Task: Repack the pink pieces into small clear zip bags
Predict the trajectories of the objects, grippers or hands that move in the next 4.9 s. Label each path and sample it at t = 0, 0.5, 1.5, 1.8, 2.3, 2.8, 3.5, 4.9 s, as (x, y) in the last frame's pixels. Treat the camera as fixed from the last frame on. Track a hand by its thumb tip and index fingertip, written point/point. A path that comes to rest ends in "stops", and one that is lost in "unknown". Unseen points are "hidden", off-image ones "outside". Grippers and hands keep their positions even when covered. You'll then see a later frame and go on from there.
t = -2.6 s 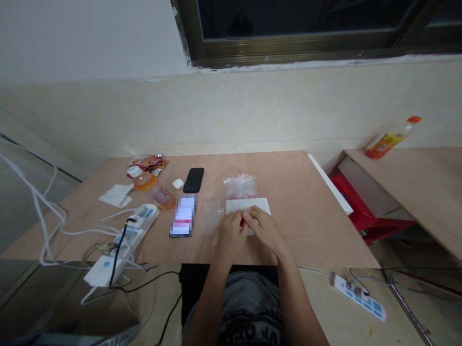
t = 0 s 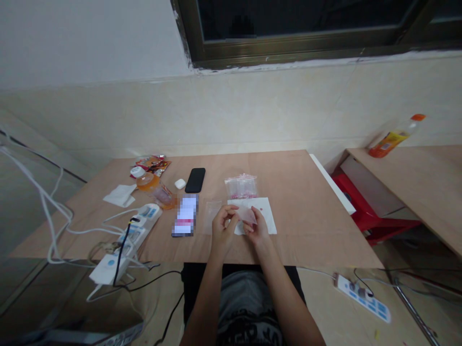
small clear zip bag: (245, 212) (223, 209) (214, 212) (216, 211) (215, 210) (217, 213) (213, 218) (213, 218)
small pink pieces: hidden (251, 214) (249, 215) (250, 215) (251, 215) (251, 215) hidden (261, 215)
left hand: (237, 215)/(237, 210) (222, 213)/(223, 205) (219, 214)/(210, 202) (224, 210)/(216, 194) (220, 207)/(210, 192) (225, 213)/(215, 200) (246, 204)/(248, 197) (231, 186)/(232, 187)
right hand: (250, 206)/(252, 215) (255, 202)/(255, 216) (249, 207)/(252, 212) (249, 208)/(252, 211) (248, 208)/(252, 210) (249, 208)/(252, 210) (250, 206)/(252, 208) (257, 213)/(258, 202)

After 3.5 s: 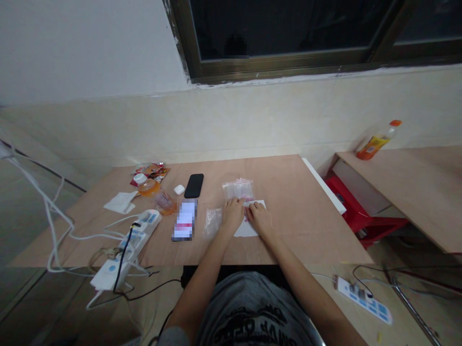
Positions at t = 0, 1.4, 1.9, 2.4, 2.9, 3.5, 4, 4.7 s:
small clear zip bag: hidden (233, 189) (239, 201) (237, 209) (232, 213) (229, 213) (240, 212) (242, 212)
left hand: (244, 207)/(245, 200) (229, 189)/(229, 191) (230, 201)/(229, 202) (228, 204)/(229, 206) (227, 205)/(228, 206) (223, 204)/(222, 203) (244, 219)/(241, 220) (242, 217)/(242, 219)
right hand: (247, 208)/(249, 211) (254, 215)/(255, 205) (252, 203)/(246, 210) (243, 212)/(241, 214) (237, 218)/(235, 220) (237, 218)/(238, 225) (244, 216)/(245, 220) (245, 214)/(246, 220)

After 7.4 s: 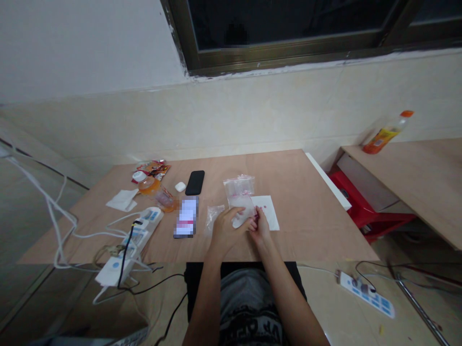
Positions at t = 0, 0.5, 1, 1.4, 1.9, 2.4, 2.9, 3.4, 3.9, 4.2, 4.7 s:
small clear zip bag: (243, 214) (211, 209) (216, 213) (217, 215) (217, 213) (212, 215) stops
small clear zip bag: hidden hidden hidden hidden hidden hidden hidden (235, 187) (237, 193) (243, 200) (245, 199)
left hand: (248, 220)/(245, 210) (228, 221)/(215, 206) (228, 225)/(217, 213) (223, 229)/(212, 214) (227, 220)/(221, 210) (246, 200)/(242, 189) (247, 200)/(240, 192) (249, 193)/(245, 188) (237, 191)/(233, 187) (237, 196)/(232, 190) (241, 204)/(238, 203)
right hand: (255, 205)/(256, 215) (254, 200)/(257, 209) (254, 203)/(257, 208) (254, 203)/(257, 207) (255, 203)/(257, 207) (255, 203)/(257, 207) (255, 203)/(257, 206) (255, 203)/(256, 206) (257, 198)/(257, 203) (260, 200)/(253, 200) (258, 206)/(257, 210)

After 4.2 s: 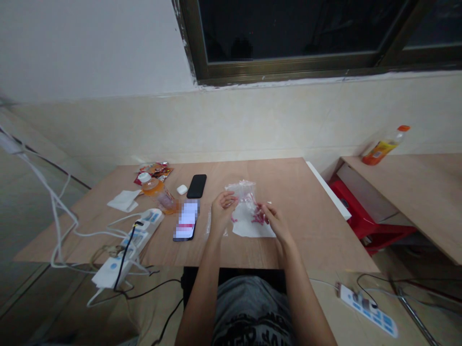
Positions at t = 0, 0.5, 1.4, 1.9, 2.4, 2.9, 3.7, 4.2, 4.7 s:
small clear zip bag: (244, 205) (247, 204) (247, 213) (249, 214) (247, 217) (249, 217) (248, 212) (236, 215) (241, 217)
left hand: (238, 201)/(234, 195) (242, 209)/(240, 208) (248, 216)/(252, 219) (246, 219)/(247, 227) (245, 221)/(246, 226) (251, 223)/(253, 225) (236, 209)/(242, 214) (231, 210)/(232, 215) (234, 217)/(235, 219)
right hand: (261, 205)/(254, 205) (259, 211)/(258, 216) (248, 221)/(248, 225) (254, 217)/(255, 223) (256, 219)/(249, 219) (251, 211)/(248, 218) (264, 205)/(254, 208) (243, 205)/(245, 217) (252, 216)/(255, 230)

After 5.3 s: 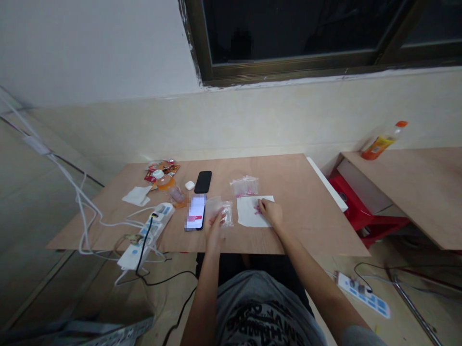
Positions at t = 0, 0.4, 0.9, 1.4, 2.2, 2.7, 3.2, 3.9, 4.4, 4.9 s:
small clear zip bag: (216, 210) (224, 206) (227, 202) (227, 200) (222, 203) stops
small clear zip bag: hidden hidden hidden hidden hidden (239, 190) (242, 203) (251, 209) stops
left hand: (222, 211)/(221, 211) (225, 217)/(219, 217) (228, 217)/(219, 204) (231, 208)/(229, 199) (243, 206)/(241, 199) (237, 195)/(237, 194) (232, 203)/(225, 201) (254, 213)/(254, 214) (250, 212)/(251, 214) (248, 212)/(250, 218)
right hand: (259, 201)/(262, 208) (259, 202)/(261, 207) (260, 202)/(261, 207) (259, 202)/(261, 206) (260, 201)/(262, 206) (266, 195)/(266, 202) (256, 207)/(254, 214) (252, 211)/(253, 215) (249, 215)/(250, 219) (250, 214)/(251, 219)

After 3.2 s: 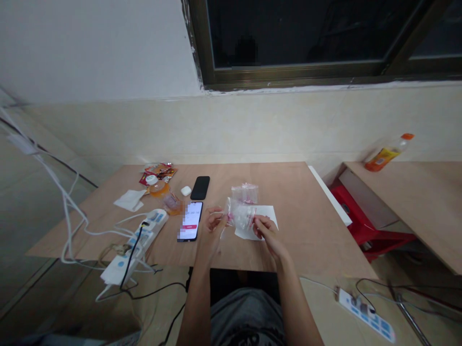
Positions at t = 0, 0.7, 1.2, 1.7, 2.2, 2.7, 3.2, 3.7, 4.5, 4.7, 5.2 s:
small clear zip bag: (240, 215) (250, 222) (249, 226) (248, 226) (250, 223) (250, 223) (251, 219) (247, 215) (218, 220) stops
left hand: (229, 216)/(222, 212) (253, 227)/(252, 228) (249, 226)/(249, 228) (246, 226)/(248, 232) (246, 228)/(246, 235) (253, 230)/(256, 232) (240, 216)/(244, 215) (244, 214)/(242, 207) (220, 232)/(218, 220) (221, 238)/(220, 228) (241, 229)/(245, 221)
right hand: (255, 221)/(252, 227) (251, 225)/(251, 229) (247, 229)/(248, 233) (249, 228)/(249, 234) (260, 221)/(258, 222) (250, 220)/(247, 230) (265, 212)/(258, 213) (255, 213)/(257, 222) (250, 213)/(254, 220) stops

